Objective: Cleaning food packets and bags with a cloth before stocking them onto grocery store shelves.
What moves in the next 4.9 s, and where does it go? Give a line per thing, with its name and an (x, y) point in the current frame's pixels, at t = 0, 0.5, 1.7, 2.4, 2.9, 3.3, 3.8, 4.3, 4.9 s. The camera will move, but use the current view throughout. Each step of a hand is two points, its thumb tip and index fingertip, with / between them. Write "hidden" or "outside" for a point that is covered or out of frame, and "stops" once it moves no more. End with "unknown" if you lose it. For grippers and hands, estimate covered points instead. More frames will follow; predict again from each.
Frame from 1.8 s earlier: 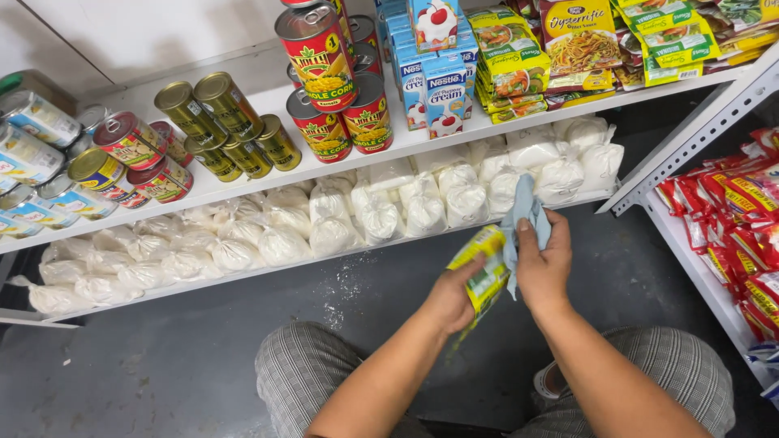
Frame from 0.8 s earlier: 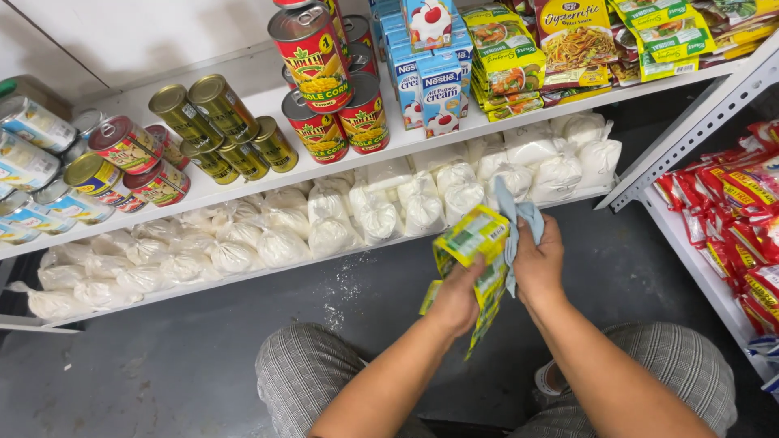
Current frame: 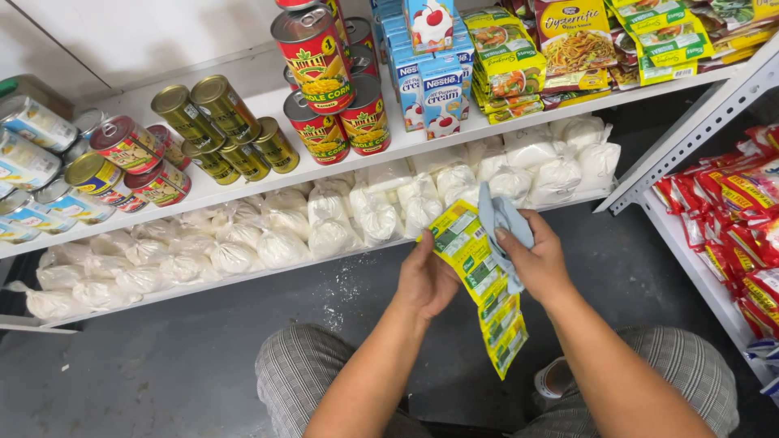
light blue cloth: (504, 225) (471, 233) (484, 212) (481, 231) (502, 222) (517, 231) (544, 241) (505, 232) (507, 286)
yellow-green seasoning sachet strip: (480, 275) (437, 250) (466, 270) (444, 228) (446, 234) (475, 245) (512, 254) (447, 313) (460, 290)
left hand: (426, 231)/(457, 221) (444, 230)/(470, 225) (431, 228)/(470, 221) (449, 242)/(468, 229) (409, 223)/(442, 207) (410, 217)/(460, 231) (489, 305)/(487, 301) (461, 277)/(445, 240) (448, 321)/(452, 270)
right hand: (491, 235)/(501, 219) (460, 272)/(465, 243) (481, 241)/(487, 215) (474, 264)/(482, 239) (507, 236)/(508, 217) (512, 219)/(508, 227) (555, 214)/(538, 218) (498, 247)/(516, 217) (474, 301)/(479, 285)

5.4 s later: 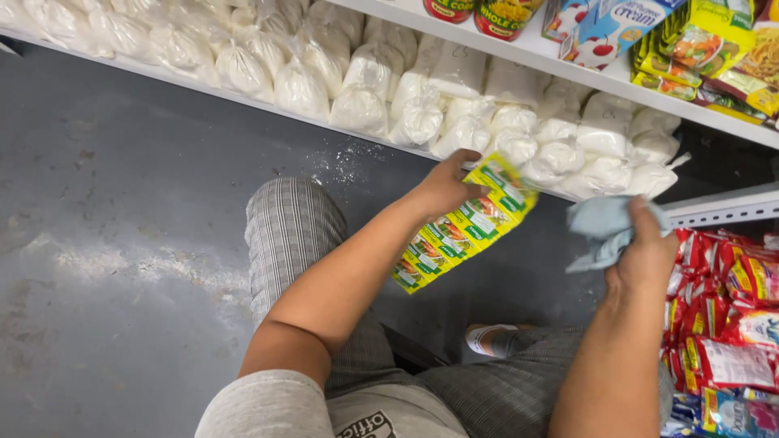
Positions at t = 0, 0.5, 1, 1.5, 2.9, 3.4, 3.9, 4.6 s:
light blue cloth: (609, 226) (517, 264) (546, 279) (581, 232) (582, 252) (635, 238) (639, 238) (652, 237)
yellow-green seasoning sachet strip: (466, 224) (534, 194) (604, 208) (581, 173) (646, 222) outside outside outside
left hand: (483, 193)/(479, 158) (503, 187)/(496, 163) (529, 231)/(538, 187) (499, 140)/(493, 131) (534, 200)/(508, 146) outside outside outside
right hand: (641, 203)/(633, 202) (555, 224)/(506, 226) (554, 232)/(558, 196) (535, 237)/(553, 211) (570, 212)/(570, 197) (662, 213)/(662, 198) (661, 213)/(660, 198) (673, 220)/(689, 202)

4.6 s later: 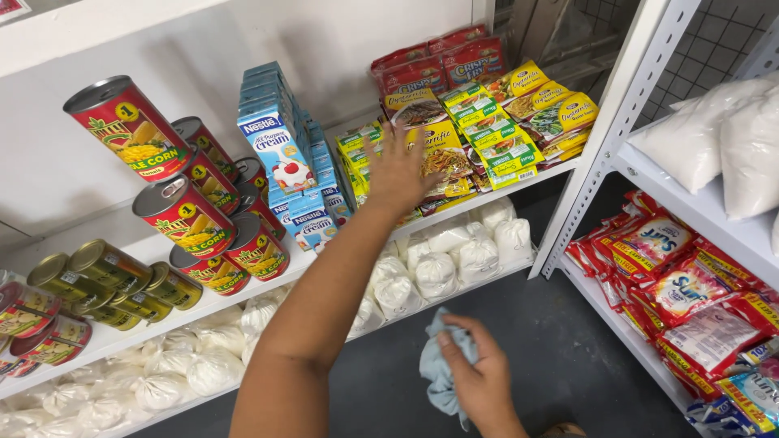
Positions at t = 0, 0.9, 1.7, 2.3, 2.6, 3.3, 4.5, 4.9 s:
light blue cloth: (441, 365) (459, 353) (458, 357) (442, 363) (444, 362) (466, 349) (452, 352) (434, 317)
yellow-green seasoning sachet strip: (493, 136) (493, 118) (481, 121) (481, 136) (481, 136) (472, 118) (420, 86) (483, 350)
left hand: (442, 174)/(418, 126) (484, 148)/(500, 122) (484, 157)/(491, 145) (394, 201)/(401, 170) (401, 208)/(406, 173) (490, 142)/(486, 140) (380, 24)/outside (455, 381)/(467, 365)
right hand: (442, 342)/(443, 321) (485, 325)/(471, 313) (483, 327)/(469, 317) (464, 328)/(450, 318) (466, 328)/(453, 319) (499, 320)/(480, 308) (481, 321)/(460, 310) (545, 304)/(491, 296)

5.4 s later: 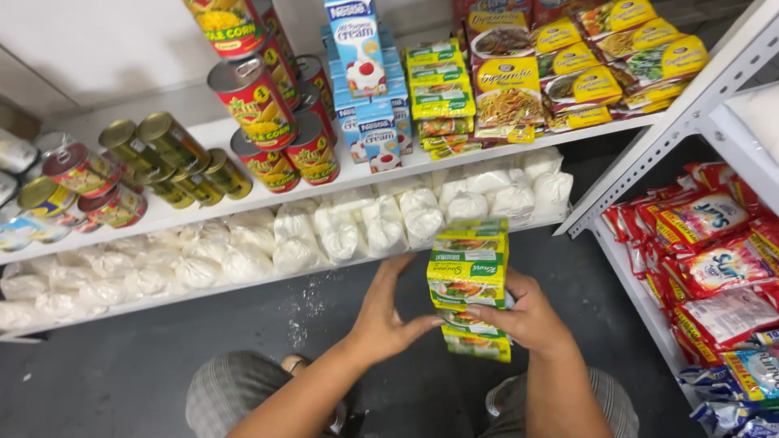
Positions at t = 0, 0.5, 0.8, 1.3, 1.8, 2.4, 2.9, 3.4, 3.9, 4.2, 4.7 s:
light blue cloth: (509, 299) (501, 307) (497, 312) (490, 319) (497, 309) (505, 298) (506, 298) (502, 293) stops
yellow-green seasoning sachet strip: (471, 286) (464, 318) (463, 316) (440, 248) (481, 298) (495, 125) (475, 76) stops
left hand: (441, 329)/(419, 265) (434, 307)/(431, 279) (447, 314)/(444, 283) (435, 286)/(433, 260) (440, 340)/(433, 255) (483, 114)/(452, 79) (452, 61)/(423, 19) (505, 70)/(487, 50) (529, 147)/(537, 89) (532, 136)/(535, 87) (528, 136)/(521, 88)
right hand: (468, 317)/(470, 298) (454, 316)/(460, 294) (463, 299)/(477, 292) (523, 263)/(476, 281) (488, 313)/(476, 283) (510, 261)/(504, 264) (503, 269)/(503, 275) (498, 269)/(499, 272) stops

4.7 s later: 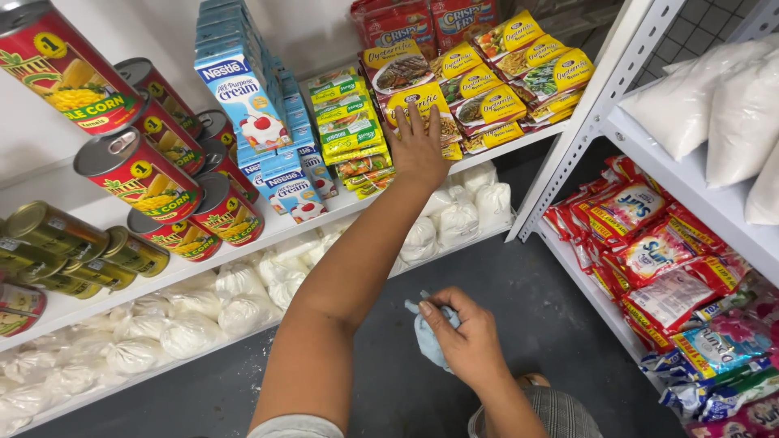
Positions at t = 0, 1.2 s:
left hand: (446, 154)/(431, 107) (455, 140)/(446, 85)

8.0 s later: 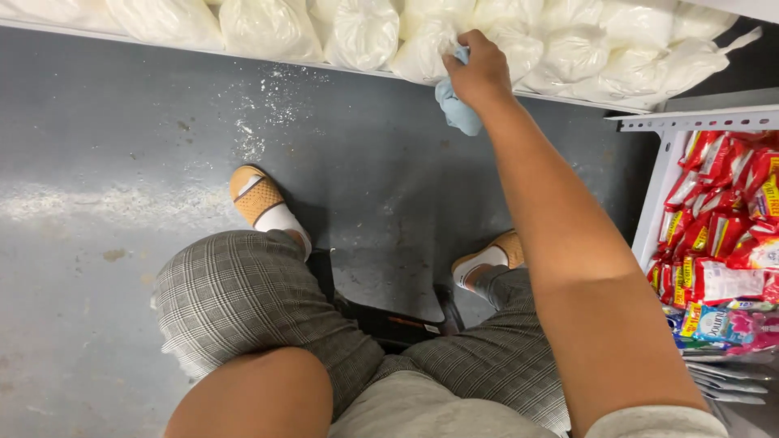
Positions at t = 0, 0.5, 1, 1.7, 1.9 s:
light blue cloth: (458, 102) (451, 98) (497, 163) (503, 115) (454, 125)
small plastic bag of white powder: (427, 54) (421, 53) (445, 125) (454, 157) (439, 155)
right hand: (449, 59)/(461, 42) (453, 59)/(453, 56) (505, 128)/(493, 117) (560, 69)/(540, 43) (448, 122)/(449, 82)

